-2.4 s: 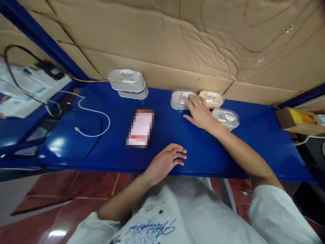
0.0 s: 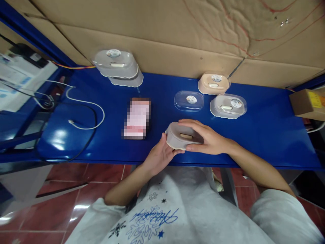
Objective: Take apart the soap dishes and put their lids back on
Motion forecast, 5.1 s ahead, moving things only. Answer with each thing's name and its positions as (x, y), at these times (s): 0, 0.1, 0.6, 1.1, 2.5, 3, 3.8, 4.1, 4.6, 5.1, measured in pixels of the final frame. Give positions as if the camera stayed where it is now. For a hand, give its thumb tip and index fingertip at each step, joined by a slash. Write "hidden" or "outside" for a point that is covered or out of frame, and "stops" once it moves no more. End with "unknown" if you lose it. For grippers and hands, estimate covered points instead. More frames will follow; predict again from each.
clear soap dish lid with sticker: (189, 101) (189, 101) (189, 101) (189, 101) (189, 101) (189, 101) (182, 119) (178, 132) (176, 131) (177, 129)
grey slotted soap dish tray: (183, 136) (185, 133) (190, 116) (192, 113) (194, 112) (177, 133) (180, 133) (177, 135) (177, 134) (176, 132)
cream soap dish base: (185, 138) (184, 144) (188, 142) (184, 135) (181, 137) (177, 134) stops
left hand: (166, 131)/(180, 130) (167, 131)/(179, 128) (174, 139)/(181, 134) (171, 139)/(167, 125) (165, 132)/(174, 126) (165, 131)/(170, 125) (163, 128)/(172, 124) (159, 128)/(169, 121) (157, 127)/(171, 122) (176, 141)/(169, 123)
right hand: (186, 151)/(177, 124) (188, 144)/(179, 121) (188, 129)/(185, 114) (188, 130)/(181, 117) (194, 123)/(190, 116) (182, 154)/(172, 140) (187, 132)/(182, 115) (182, 149)/(175, 129) (187, 142)/(177, 124) (187, 135)/(179, 119)

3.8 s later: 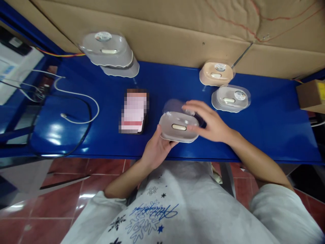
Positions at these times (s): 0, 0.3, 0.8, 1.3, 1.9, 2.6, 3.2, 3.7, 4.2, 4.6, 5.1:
clear soap dish lid with sticker: (181, 112) (177, 126) (175, 125) (175, 123) (175, 120) (176, 120) (175, 119) (183, 81) (187, 75) stops
grey slotted soap dish tray: (179, 127) (176, 129) (176, 128) (175, 127) (175, 124) (176, 124) (174, 123) (182, 86) (186, 79) stops
cream soap dish base: (179, 127) (176, 129) (177, 128) (177, 127) (175, 124) (177, 125) (175, 123) (184, 87) (186, 80) stops
clear soap dish lid with sticker: (232, 96) (232, 96) (232, 96) (232, 96) (232, 96) (232, 96) (232, 96) (232, 96) (229, 99) (199, 115) (200, 115)
grey slotted soap dish tray: (231, 100) (231, 100) (231, 100) (231, 100) (231, 100) (231, 100) (231, 100) (231, 100) (227, 102) (197, 119) (198, 118)
cream soap dish base: (230, 100) (230, 100) (230, 100) (230, 100) (230, 100) (230, 100) (230, 100) (230, 100) (228, 102) (197, 120) (198, 119)
left hand: (161, 123)/(171, 118) (156, 122)/(167, 115) (155, 121)/(169, 116) (175, 136)/(168, 116) (171, 132)/(166, 115) (173, 134)/(166, 115) (170, 132)/(165, 117) (169, 130)/(175, 120) (173, 132)/(179, 130) (170, 129)/(176, 121) (169, 130)/(174, 120)
right hand: (187, 127)/(182, 108) (181, 144)/(173, 124) (186, 137)/(176, 118) (186, 130)/(178, 113) (182, 138)/(176, 114) (185, 137)/(179, 111) (183, 145)/(177, 111) (187, 101)/(189, 74) (221, 117)/(228, 90) (195, 129)/(198, 105) (195, 129)/(199, 102)

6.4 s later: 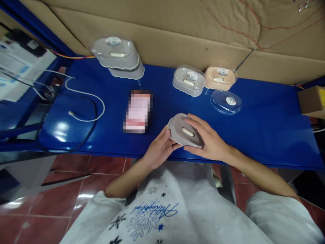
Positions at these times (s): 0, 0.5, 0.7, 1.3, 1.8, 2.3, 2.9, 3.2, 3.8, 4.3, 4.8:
clear soap dish lid with sticker: (226, 102) (226, 102) (226, 102) (226, 102) (226, 102) (226, 102) (233, 101) (200, 122) (172, 133) (173, 131) (175, 132)
grey slotted soap dish tray: (186, 131) (210, 111) (212, 111) (212, 111) (212, 111) (192, 113) (177, 130) (178, 131) (175, 133) stops
cream soap dish base: (187, 132) (181, 119) (179, 119) (187, 130) (182, 126) (176, 132) (178, 130) (180, 131) (177, 133) stops
left hand: (170, 128)/(178, 121) (174, 138)/(165, 118) (173, 138)/(162, 117) (165, 136)/(156, 120) (171, 132)/(170, 121) (166, 126)/(175, 120) (167, 128)/(171, 120) (167, 128)/(176, 123) (167, 137)/(176, 122) (158, 125)/(177, 122) (158, 126)/(176, 123)
right hand: (185, 150)/(184, 120) (204, 124)/(206, 102) (195, 133)/(186, 120) (196, 143)/(187, 143) (188, 145)/(181, 139) (198, 128)/(192, 119) (219, 111)/(228, 94) (197, 134)/(201, 111) (181, 147)/(178, 128) (179, 149)/(177, 130) (179, 147)/(173, 133)

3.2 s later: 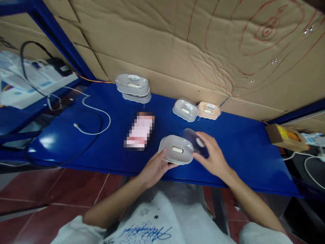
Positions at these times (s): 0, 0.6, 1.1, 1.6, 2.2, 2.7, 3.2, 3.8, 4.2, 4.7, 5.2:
clear soap dish lid with sticker: (196, 142) (173, 150) (173, 149) (174, 150) (175, 150) (175, 150) (176, 150) (176, 150) (176, 152) (178, 150) (179, 127)
grey slotted soap dish tray: (176, 150) (173, 151) (174, 150) (174, 152) (175, 152) (174, 153) (176, 153) (175, 153) (176, 154) (177, 153) (178, 130)
cream soap dish base: (177, 150) (175, 151) (175, 150) (175, 152) (177, 152) (174, 153) (176, 153) (176, 153) (176, 154) (178, 153) (178, 130)
left hand: (167, 146)/(174, 143) (167, 154)/(174, 142) (160, 143)/(175, 142) (160, 144)/(174, 143) (162, 143)/(173, 142) (158, 141)/(172, 140) (160, 142)/(173, 140) (161, 142)/(172, 141) (162, 142)/(173, 143) (162, 142)/(175, 142) (168, 155)/(169, 141)
right hand: (192, 153)/(195, 134) (177, 166)/(178, 146) (175, 167)/(176, 148) (175, 166)/(172, 151) (176, 169)/(181, 147) (179, 174)/(180, 146) (184, 169)/(181, 145) (182, 171)/(179, 150) (181, 174)/(180, 148) (182, 169)/(180, 148) (189, 132)/(188, 111)

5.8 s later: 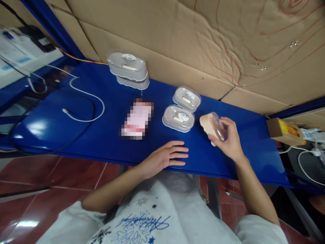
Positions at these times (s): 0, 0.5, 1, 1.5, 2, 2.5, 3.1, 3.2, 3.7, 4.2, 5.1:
clear soap dish lid with sticker: (217, 126) (211, 119) (213, 110) stops
peach slotted soap dish tray: (211, 127) (183, 153) (180, 149) (208, 124) (211, 123) (211, 123) (184, 145) (184, 145) (183, 146) (182, 148) (186, 156)
cream soap dish base: (207, 127) (183, 153) (182, 150) (187, 154) (192, 151) (184, 151) (181, 158) (181, 159) (182, 147) (183, 148) (185, 143)
left hand: (175, 146)/(185, 143) (169, 136)/(184, 142) (165, 134)/(185, 139) (177, 146)/(180, 133) (179, 153)/(182, 138) (173, 141)/(184, 142) (171, 136)/(187, 139) (171, 136)/(189, 139) (170, 137)/(188, 139) (169, 139)/(180, 139) (167, 159)/(182, 146)
right hand: (208, 137)/(218, 121) (207, 125)/(210, 113) (177, 170)/(176, 144) (203, 133)/(206, 120) (189, 164)/(184, 154) (199, 140)/(197, 126) (193, 161)/(184, 153) (193, 161)/(183, 153) (191, 160)/(182, 153) (189, 162)/(181, 155) (200, 153)/(200, 135)

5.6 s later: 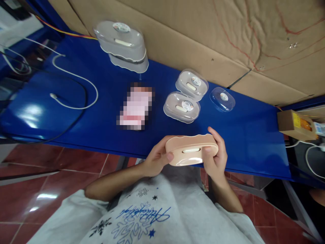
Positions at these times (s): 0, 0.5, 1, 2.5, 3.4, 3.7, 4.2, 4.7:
clear soap dish lid with sticker: (182, 106) (182, 106) (182, 106) (182, 106) (182, 106) (182, 106) (189, 112) (194, 121)
grey slotted soap dish tray: (181, 108) (181, 108) (181, 108) (181, 108) (181, 108) (181, 108) (187, 115) (183, 137)
cream soap dish base: (181, 108) (181, 108) (181, 108) (181, 108) (181, 108) (181, 108) (187, 115) (183, 137)
clear soap dish lid with sticker: (222, 99) (222, 99) (222, 106) (188, 139) (226, 101) (222, 98) (226, 98) (226, 98)
peach slotted soap dish tray: (191, 150) (190, 142) (190, 139) (185, 139) (223, 105) (220, 101) (225, 101) (225, 101)
cream soap dish base: (191, 150) (190, 142) (190, 139) (186, 139) (222, 107) (220, 102) (223, 102) (223, 102)
left hand: (171, 155)/(180, 139) (172, 131)/(181, 128) (173, 131)/(181, 129) (182, 147)/(186, 128) (176, 136)/(187, 136) (176, 139)/(185, 140) (174, 137)/(184, 131) (164, 124)/(180, 125)
right hand: (204, 148)/(210, 129) (215, 111)/(225, 98) (217, 116)/(226, 102) (189, 155)/(192, 136) (224, 117)/(235, 100) (217, 116)/(225, 100) (186, 127)/(191, 107) (202, 136)/(195, 119)

